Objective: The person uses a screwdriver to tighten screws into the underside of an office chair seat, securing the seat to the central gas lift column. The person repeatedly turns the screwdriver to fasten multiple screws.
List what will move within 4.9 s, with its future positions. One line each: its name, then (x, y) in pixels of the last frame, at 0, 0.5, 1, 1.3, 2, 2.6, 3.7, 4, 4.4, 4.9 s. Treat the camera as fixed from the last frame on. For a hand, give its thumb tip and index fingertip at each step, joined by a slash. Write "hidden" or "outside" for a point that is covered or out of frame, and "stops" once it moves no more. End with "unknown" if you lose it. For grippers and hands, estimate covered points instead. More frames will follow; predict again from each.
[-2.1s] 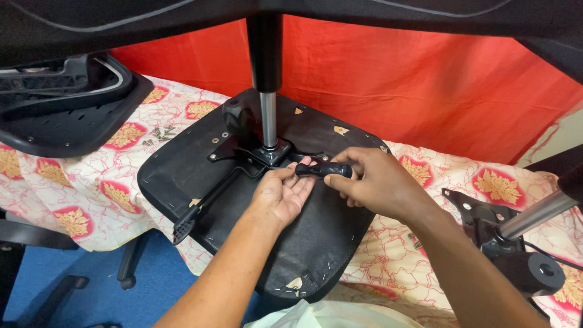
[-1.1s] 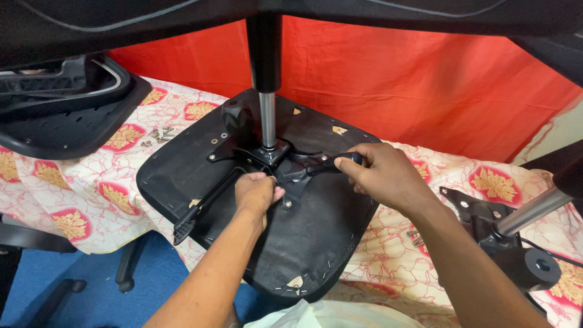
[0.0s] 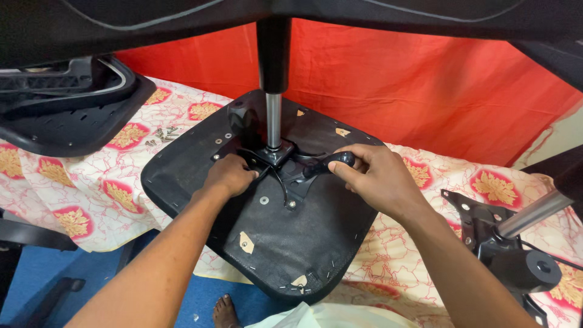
black-handled screwdriver: (319, 168) (320, 169) (315, 167) (312, 161) (322, 160) (334, 158) (302, 161) (300, 160) (303, 161) (297, 154)
left hand: (256, 174)/(246, 172) (259, 173)/(242, 172) (243, 200)/(234, 194) (219, 224)/(218, 218) (217, 191)/(205, 179) (290, 203)/(285, 189) (300, 188)/(300, 186) (305, 178)/(304, 171) (305, 177)/(299, 175) (302, 172)/(295, 170)
right hand: (332, 167)/(334, 163) (333, 168)/(333, 165) (330, 163)/(331, 163) (322, 160)/(323, 154) (332, 154)/(338, 144) (347, 149)/(355, 150) (300, 141)/(293, 140) (290, 117)/(295, 139) (290, 124)/(302, 140) (274, 114)/(286, 129)

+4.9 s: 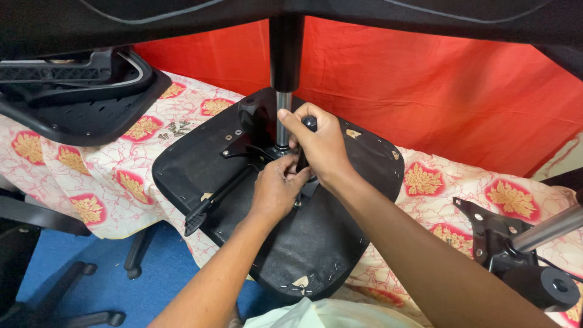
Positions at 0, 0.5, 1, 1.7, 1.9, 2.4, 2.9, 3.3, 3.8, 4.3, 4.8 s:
black-handled screwdriver: (304, 155) (297, 154) (283, 157) (295, 156) (295, 158) (299, 156) (298, 161) (297, 159) (299, 160) (312, 159) (306, 154)
left hand: (308, 174)/(302, 171) (291, 131)/(296, 109) (293, 131)/(289, 127) (307, 137)/(297, 124) (306, 138)/(309, 114) (305, 135)/(302, 118) (314, 144)/(286, 140) (304, 140)/(309, 119) (311, 143)/(315, 118) (324, 145)/(317, 127) (320, 139)/(301, 127)
right hand: (283, 115)/(295, 130) (284, 164)/(283, 158) (287, 163)/(289, 159) (303, 169)/(293, 156) (301, 167)/(290, 156) (297, 160)/(292, 155) (297, 166)/(291, 156) (304, 156)/(293, 149) (306, 164)/(294, 147) (309, 166)/(304, 152) (299, 157)/(302, 147)

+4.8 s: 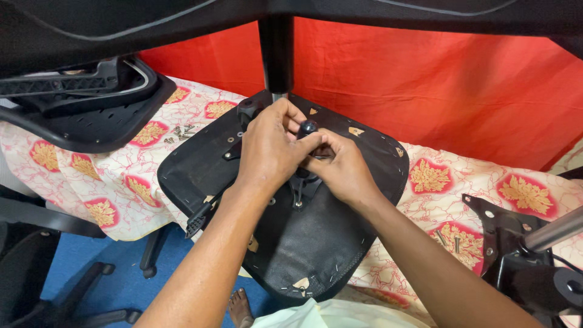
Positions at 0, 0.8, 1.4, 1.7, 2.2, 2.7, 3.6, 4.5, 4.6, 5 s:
left hand: (316, 139)/(297, 127) (301, 142)/(307, 116) (300, 137)/(310, 113) (306, 139)/(288, 118) (309, 143)/(286, 137) (306, 141)/(288, 132) (300, 131)/(294, 115) (315, 131)/(306, 111) (309, 134)/(313, 114) (310, 134)/(290, 125)

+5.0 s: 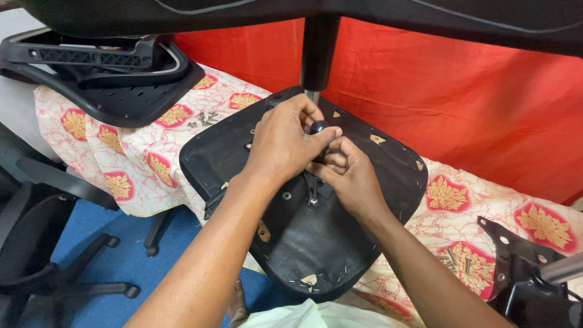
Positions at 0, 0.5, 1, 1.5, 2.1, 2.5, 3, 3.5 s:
left hand: (334, 136)/(314, 124) (330, 133)/(306, 128) (330, 136)/(318, 125) (335, 137)/(322, 125) (334, 137)/(323, 123) (326, 131)/(337, 103) (333, 135)/(338, 115) (327, 124)/(325, 100)

